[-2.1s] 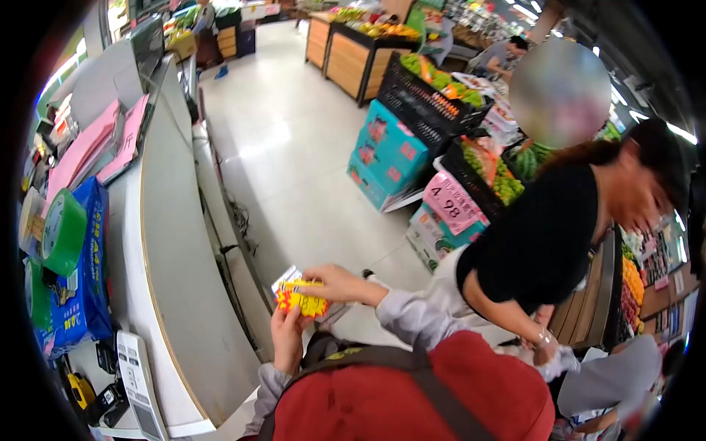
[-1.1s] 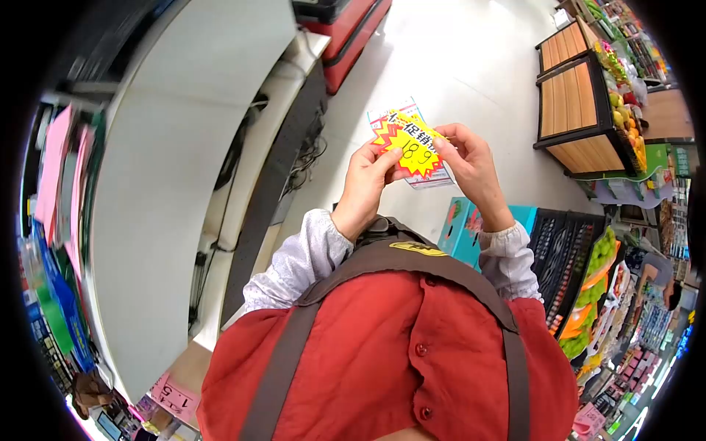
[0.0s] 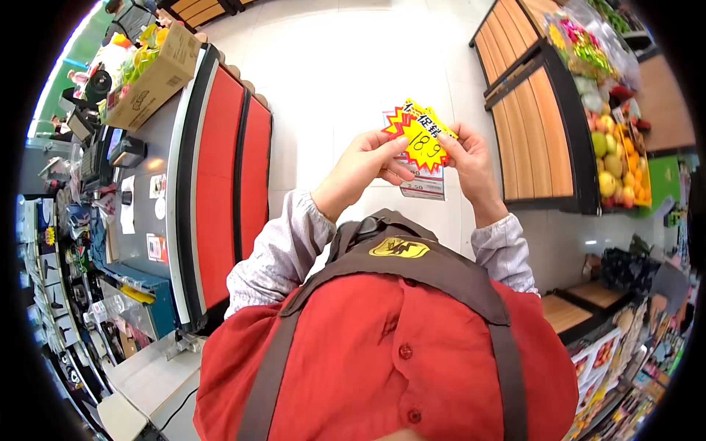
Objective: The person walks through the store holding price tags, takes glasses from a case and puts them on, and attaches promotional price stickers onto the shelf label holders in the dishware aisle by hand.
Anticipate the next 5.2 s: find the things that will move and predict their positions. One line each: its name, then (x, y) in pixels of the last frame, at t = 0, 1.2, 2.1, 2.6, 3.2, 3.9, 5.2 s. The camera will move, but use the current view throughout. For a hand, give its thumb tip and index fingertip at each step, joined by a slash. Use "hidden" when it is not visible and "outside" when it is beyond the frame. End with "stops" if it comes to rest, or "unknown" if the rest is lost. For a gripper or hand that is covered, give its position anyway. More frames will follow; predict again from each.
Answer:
bunch of yellow and white price tags: (419, 141) outside outside outside outside (614, 20) (653, 75)
left hand: (404, 138)/(410, 143) outside outside outside outside (612, 18)/(613, 20) (651, 73)/(651, 74)
right hand: (443, 134)/(440, 140) outside outside outside outside (617, 22)/(616, 22) (655, 77)/(654, 77)

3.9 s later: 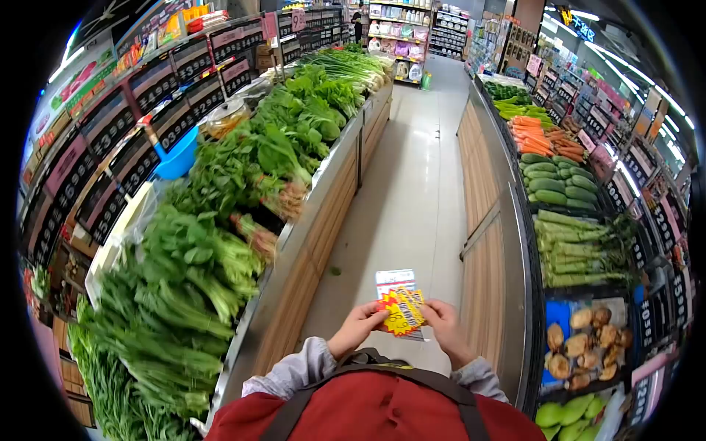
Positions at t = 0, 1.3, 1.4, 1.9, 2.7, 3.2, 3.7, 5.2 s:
bunch of yellow and white price tags: (399, 306) (444, 85) (447, 81) (445, 66) (448, 55) (451, 50) (457, 48) (450, 40)
left hand: (387, 311)/(395, 308) (440, 85)/(442, 87) (443, 81)/(445, 83) (443, 66)/(444, 67) (446, 54)/(447, 55) (449, 50)/(450, 50) (455, 48)/(456, 48) (449, 40)/(450, 40)
right hand: (423, 307)/(415, 309) (450, 81)/(449, 84) (452, 78)/(451, 81) (448, 64)/(447, 66) (455, 51)/(454, 53) (457, 49)/(457, 50) (462, 46)/(462, 47) (454, 38)/(454, 39)

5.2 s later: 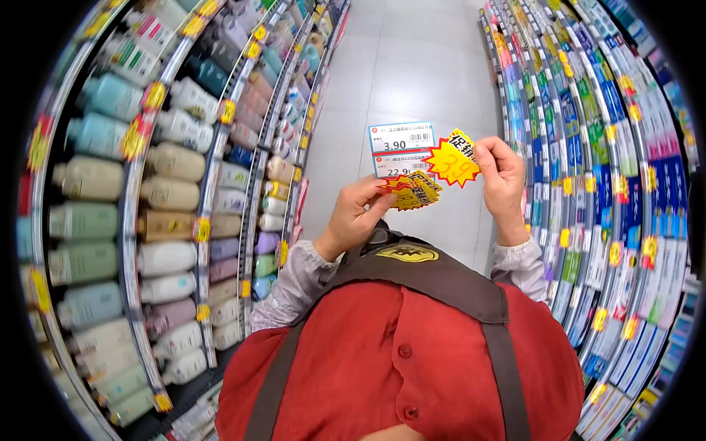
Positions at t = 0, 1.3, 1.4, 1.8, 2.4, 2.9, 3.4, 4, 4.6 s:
bunch of yellow and white price tags: (406, 176) outside outside outside outside outside outside outside outside
left hand: (392, 196)/(401, 188) outside outside outside outside outside outside outside outside
right hand: (478, 147)/(473, 155) outside outside outside outside outside outside outside outside

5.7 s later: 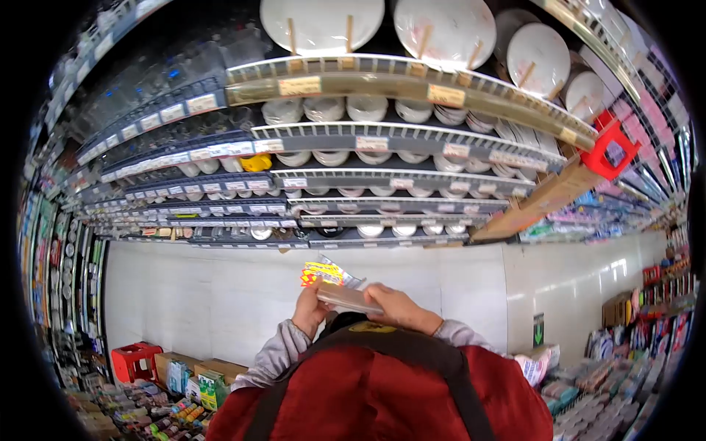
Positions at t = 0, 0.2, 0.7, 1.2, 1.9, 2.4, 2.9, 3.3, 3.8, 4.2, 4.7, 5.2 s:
bunch of yellow and white price tags: (325, 273) (321, 271) (305, 272) (311, 267) (317, 256) (320, 264) (317, 273) (309, 278) (310, 310) (306, 314) (302, 302) (308, 299)
translucent glasses case: (346, 299) (344, 297) (331, 299) (332, 298) (339, 288) (354, 298) (346, 304) (342, 308) (356, 308) (345, 311) (344, 315) (335, 309)
thin-framed glasses: hidden hidden hidden hidden (342, 293) (361, 264) (366, 280) (350, 281) (362, 289) (351, 299) (352, 317) (329, 322)
left hand: (318, 277)/(329, 279) (316, 276)/(326, 277) (303, 276)/(306, 273) (310, 274)/(315, 269) (318, 264)/(321, 263) (319, 269)/(322, 267) (313, 277)/(318, 277) (306, 280)/(310, 280) (305, 309)/(311, 308) (300, 311)/(307, 310) (295, 301)/(304, 296) (301, 298)/(310, 294)
right hand: (368, 317)/(371, 300) (356, 316)/(368, 297) (342, 313)/(338, 288) (354, 300)/(342, 284) (357, 298)/(361, 295) (379, 272)/(377, 276) (367, 313)/(379, 300) (358, 316)/(369, 299) (380, 312)/(381, 295) (371, 314)/(369, 299) (372, 320)/(369, 309) (353, 317)/(351, 310)

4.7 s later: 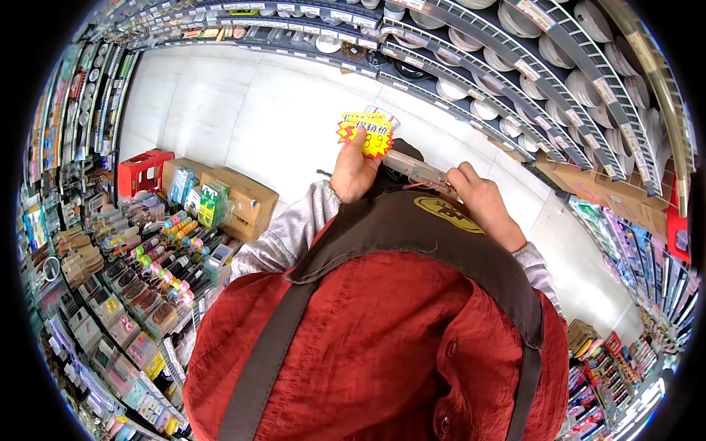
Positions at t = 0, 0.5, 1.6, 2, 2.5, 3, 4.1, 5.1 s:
bunch of yellow and white price tags: (367, 132) (377, 132) (379, 132) (364, 86) (444, 128) (443, 124) (388, 71) (396, 61)
thin-framed glasses: (428, 180) (397, 172) (390, 163) (431, 159) (448, 172) (462, 183) (474, 345) outside
left hand: (360, 128)/(372, 126) (370, 126)/(382, 127) (371, 125)/(385, 131) (352, 85)/(365, 79) (434, 112)/(448, 107) (431, 108)/(448, 110) (357, 59)/(396, 58) (372, 42)/(408, 49)
right hand: (448, 195)/(454, 181) (428, 179)/(431, 170) (396, 179)/(407, 159) (444, 175)/(448, 166) (471, 177)/(467, 184) (509, 185)/(485, 188) (561, 403)/(566, 390) outside

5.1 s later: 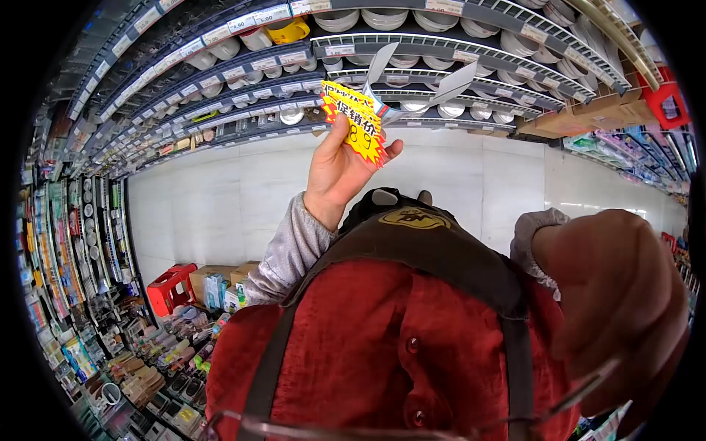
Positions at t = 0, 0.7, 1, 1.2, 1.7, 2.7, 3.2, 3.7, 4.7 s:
bunch of yellow and white price tags: (359, 121) (374, 123) (376, 127) (376, 130) (375, 135) (367, 130) (355, 115) (424, 103) (386, 106)
left hand: (333, 115)/(363, 107) (352, 115)/(375, 103) (354, 119)/(378, 110) (354, 123)/(378, 113) (359, 132)/(375, 116) (350, 127)/(365, 109) (344, 115)/(354, 101) (424, 119)/(429, 115) (385, 112)/(386, 109)

